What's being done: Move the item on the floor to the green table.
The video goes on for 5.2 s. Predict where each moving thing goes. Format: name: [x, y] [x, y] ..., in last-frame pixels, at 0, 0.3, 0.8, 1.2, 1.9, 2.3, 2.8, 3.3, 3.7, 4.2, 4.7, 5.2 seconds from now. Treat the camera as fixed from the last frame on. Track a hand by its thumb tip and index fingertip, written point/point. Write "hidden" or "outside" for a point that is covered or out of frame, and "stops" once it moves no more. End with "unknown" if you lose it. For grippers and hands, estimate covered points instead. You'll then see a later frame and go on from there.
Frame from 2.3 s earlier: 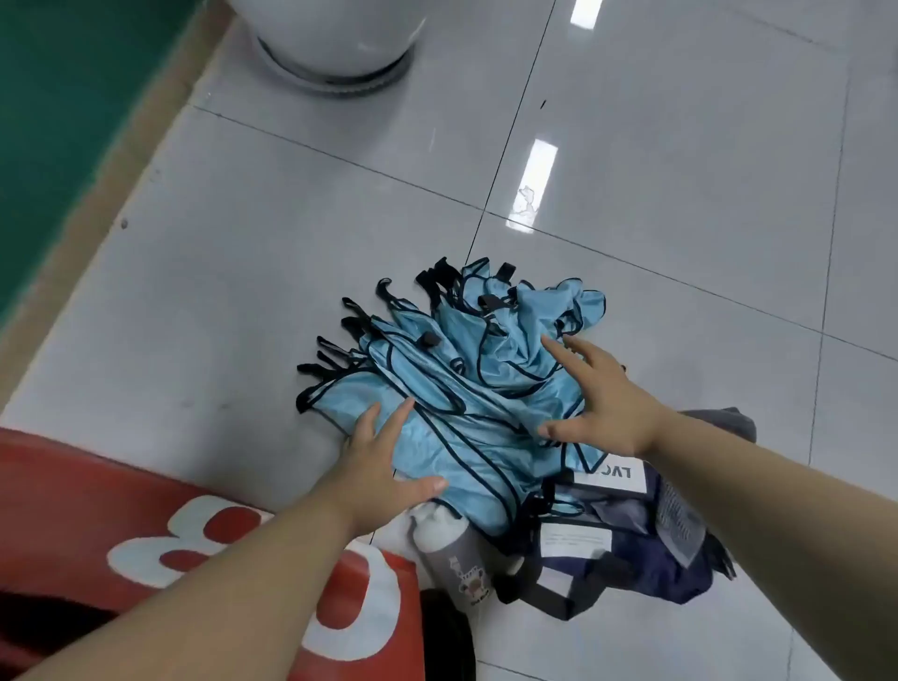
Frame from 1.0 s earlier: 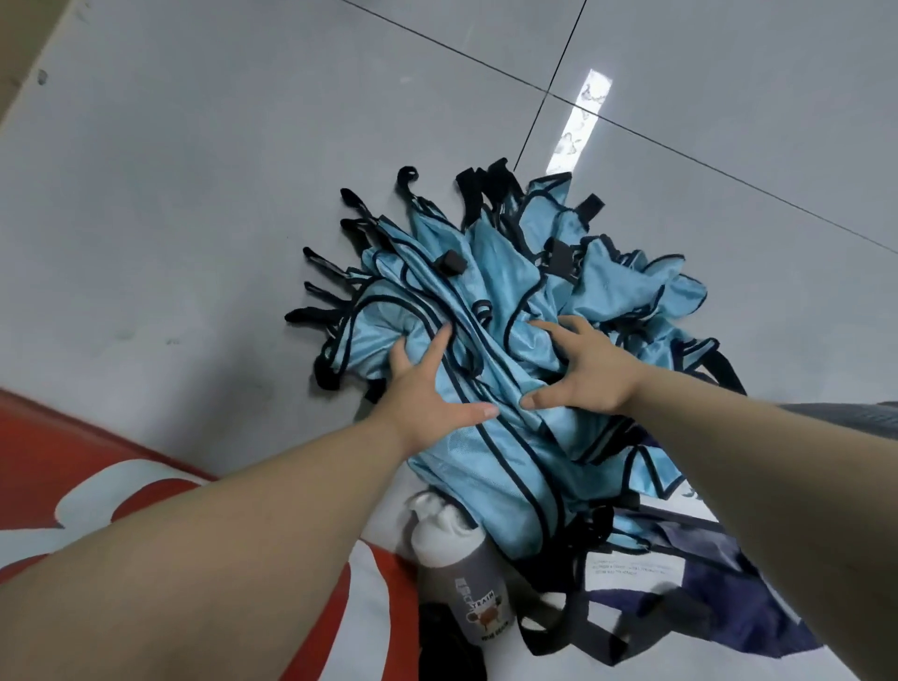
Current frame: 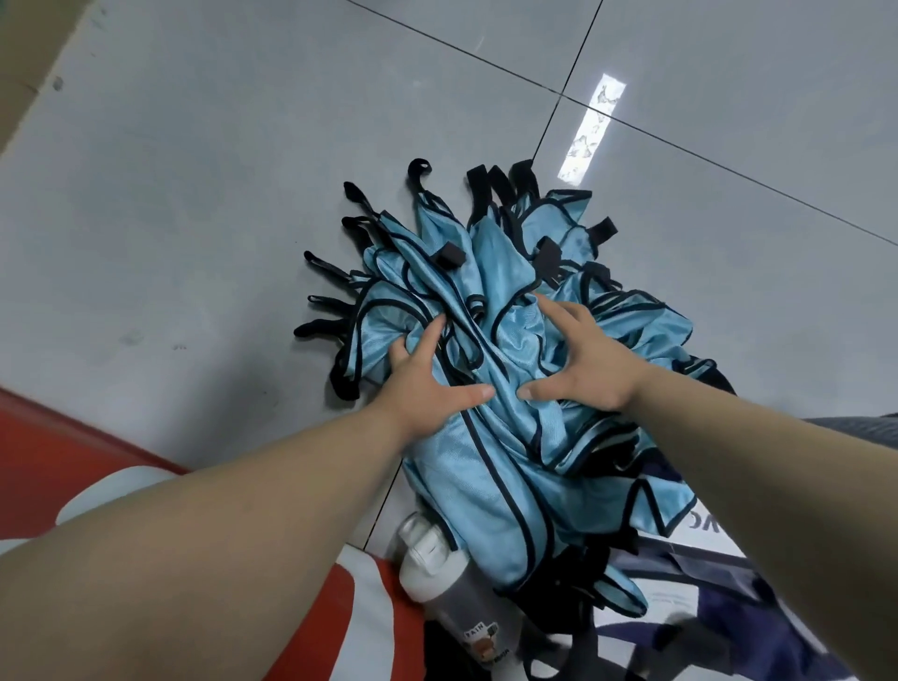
pile of light blue vests with black trim: [501, 368] [491, 371] [485, 354] [466, 273] hidden hidden hidden hidden hidden hidden hidden hidden
left hand: [492, 390]/[441, 312] [473, 386]/[437, 309] [489, 348]/[438, 266] [493, 276]/[418, 103] unknown
right hand: [520, 392]/[533, 291] [494, 387]/[509, 296] [489, 347]/[514, 255] [510, 284]/[535, 123] unknown

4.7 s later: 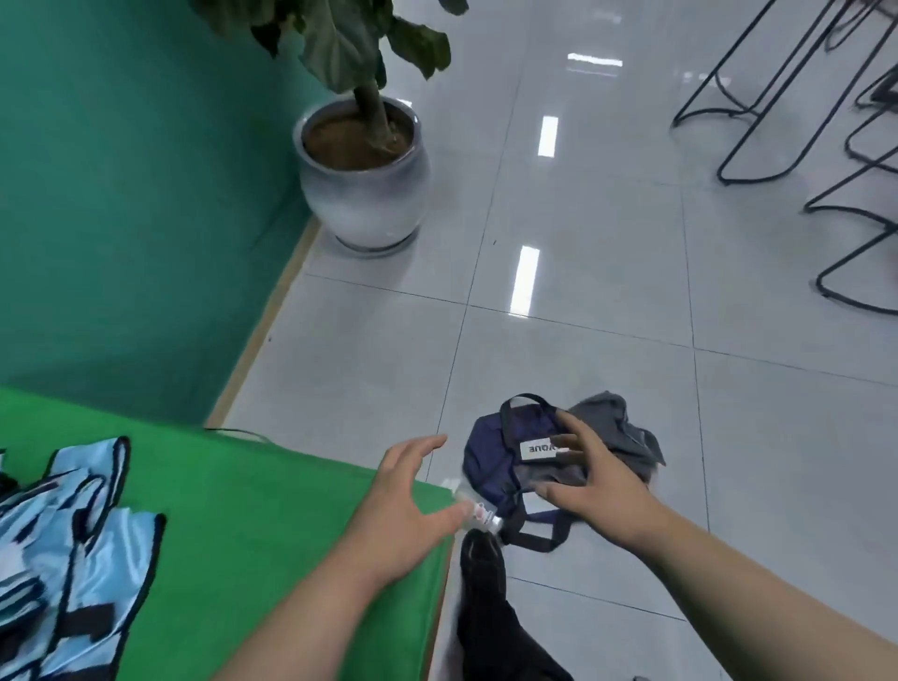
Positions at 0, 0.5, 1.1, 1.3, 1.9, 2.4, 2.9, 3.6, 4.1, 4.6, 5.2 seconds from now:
navy duffel bag: [522, 461] [522, 461] [522, 461] [522, 461] [522, 461] [534, 471] [536, 469] [549, 451] [555, 398] [531, 354] [376, 364]
clear shaker bottle with white lid: [477, 514] [477, 514] [477, 514] [477, 514] [477, 514] [474, 528] [476, 504] [513, 451] [509, 405] [465, 313] [128, 397]
grey striped towel: [617, 433] [617, 433] [617, 433] [617, 433] [617, 433] [617, 433] [616, 443] [608, 420] [625, 373] [628, 286] [493, 159]
left hand: [471, 505]/[451, 436] [505, 432]/[493, 393] [512, 466]/[513, 432] [503, 486]/[507, 457] [483, 506]/[506, 485] [472, 505]/[500, 496] [472, 498]/[490, 476] [507, 462]/[516, 420] [504, 421]/[504, 374] [460, 343]/[455, 277] [66, 517]/outside
right hand: [537, 491]/[551, 412] [578, 440]/[595, 396] [576, 460]/[589, 422] [571, 460]/[583, 423] [563, 461]/[563, 422] [563, 471]/[563, 437] [563, 452]/[559, 440] [586, 437]/[584, 430] [594, 399]/[593, 391] [591, 312]/[587, 302] [394, 222]/[383, 209]

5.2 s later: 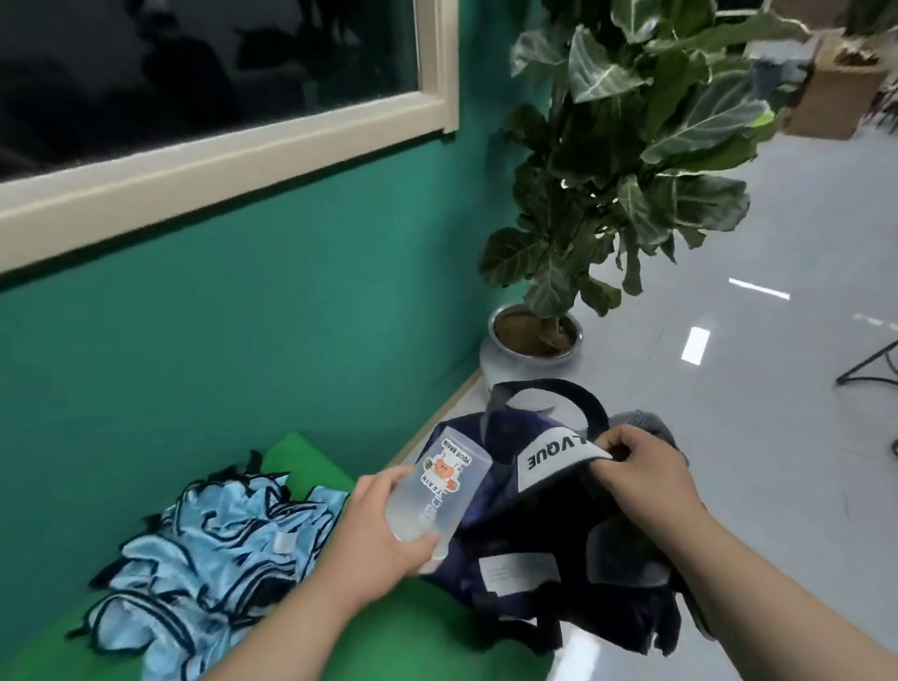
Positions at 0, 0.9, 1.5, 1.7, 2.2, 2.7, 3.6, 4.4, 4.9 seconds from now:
navy duffel bag: [547, 520] [381, 661] outside outside outside outside outside outside outside
clear shaker bottle with white lid: [438, 491] outside outside outside outside outside outside outside outside
grey striped towel: [643, 435] [440, 540] outside outside outside outside outside outside outside
left hand: [434, 539]/[417, 474] outside outside unknown
right hand: [595, 465]/[593, 460] [371, 535]/[369, 532] outside outside outside outside outside outside outside

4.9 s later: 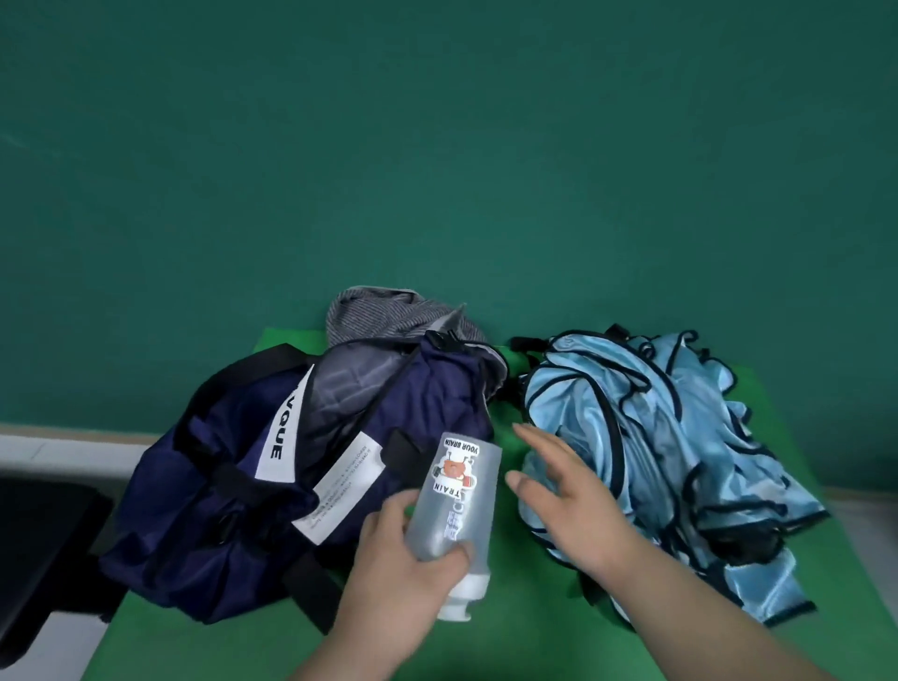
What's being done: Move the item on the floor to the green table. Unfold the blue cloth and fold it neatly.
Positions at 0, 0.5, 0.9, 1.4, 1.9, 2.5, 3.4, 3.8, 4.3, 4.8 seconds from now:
navy duffel bag: [309, 463] [309, 463] [305, 455] [329, 451] [309, 470] stops
clear shaker bottle with white lid: [453, 520] [518, 434] [479, 396] [484, 373] [503, 392] stops
grey striped towel: [393, 316] [393, 316] [393, 316] [386, 306] [353, 291] stops
left hand: [470, 551]/[438, 498] [410, 492]/[399, 455] [350, 604]/[308, 476] [414, 535]/[354, 448] [455, 678]/[436, 587] outside outside outside outside outside
right hand: [508, 475]/[512, 423] [498, 503]/[528, 434] [438, 462]/[470, 397] [454, 423]/[485, 358] [477, 560]/[490, 487] outside outside [620, 674]/[651, 606] [627, 558]/[659, 504] [761, 535]/[732, 508]

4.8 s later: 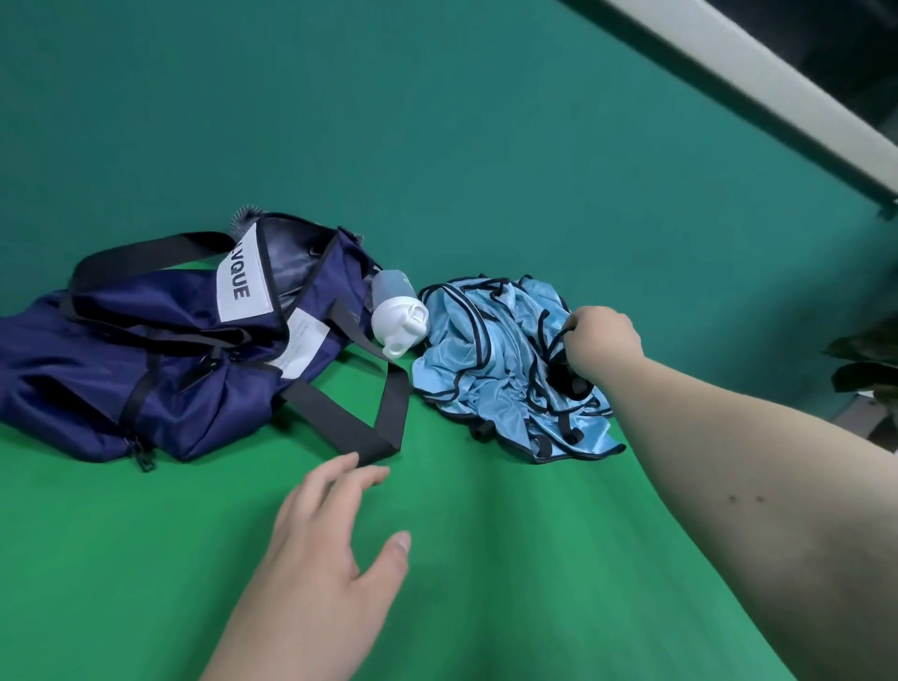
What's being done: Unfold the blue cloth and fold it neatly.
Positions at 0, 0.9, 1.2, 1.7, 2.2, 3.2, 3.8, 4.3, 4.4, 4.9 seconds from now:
single light blue vest with black trim: [561, 337] [603, 283] [548, 355] [522, 421] [510, 455] [511, 453] [537, 474] [517, 482] [494, 516] [478, 562]
left hand: [411, 537]/[399, 481] [427, 549]/[421, 503] [430, 547]/[422, 499] [421, 554]/[412, 504] [409, 550]/[404, 504] [402, 542]/[396, 508] [406, 554]/[398, 494] [405, 546]/[401, 505] [397, 546]/[397, 505] [403, 549]/[410, 517]
right hand: [585, 337]/[567, 337] [734, 196]/[720, 203] [603, 359]/[616, 376] [517, 624]/[547, 613] [523, 404]/[524, 392] [512, 347]/[508, 315] [507, 634]/[462, 604] [495, 520]/[473, 511] [458, 607]/[432, 589] [485, 559]/[482, 528]

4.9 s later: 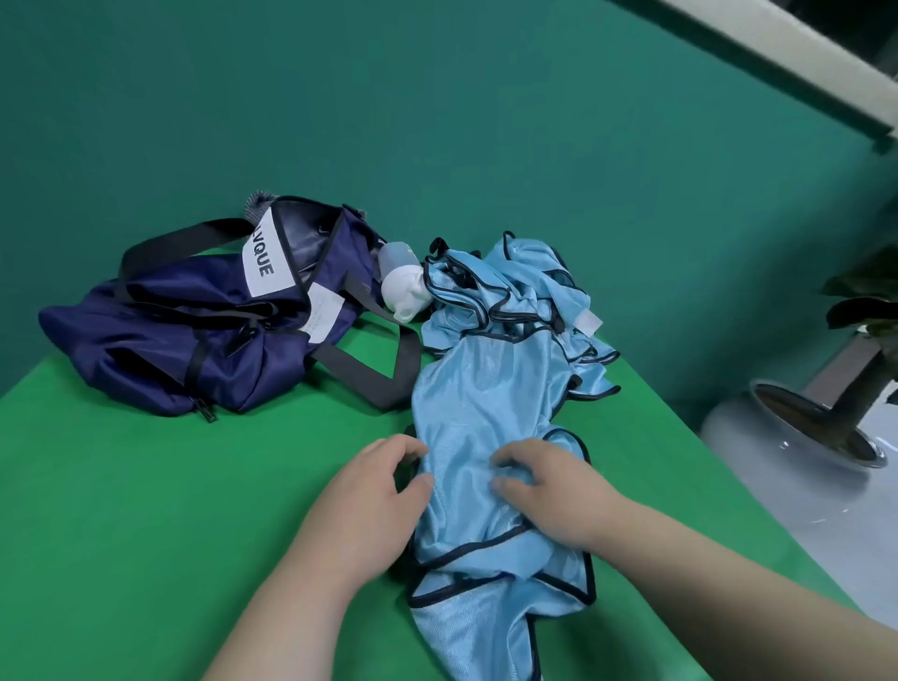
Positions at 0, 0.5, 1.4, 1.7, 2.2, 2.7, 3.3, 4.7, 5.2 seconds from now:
single light blue vest with black trim: [488, 477] [504, 586] [504, 592] [506, 595] [501, 594] [481, 576] [475, 552] [478, 551] [467, 550]
left hand: [425, 467]/[429, 444] [450, 495]/[445, 457] [416, 477]/[410, 474] [399, 495]/[392, 491] [397, 488]/[412, 459] [347, 458]/[349, 459] [355, 448]/[359, 439] [351, 443]/[354, 431] [330, 420]/[328, 412]
right hand: [494, 476]/[490, 455] [510, 624]/[498, 589] [543, 481]/[542, 458] [565, 466]/[550, 464] [552, 480]/[546, 447] [563, 456]/[551, 451] [549, 446]/[560, 453] [572, 445]/[575, 447] [573, 452]/[579, 443]

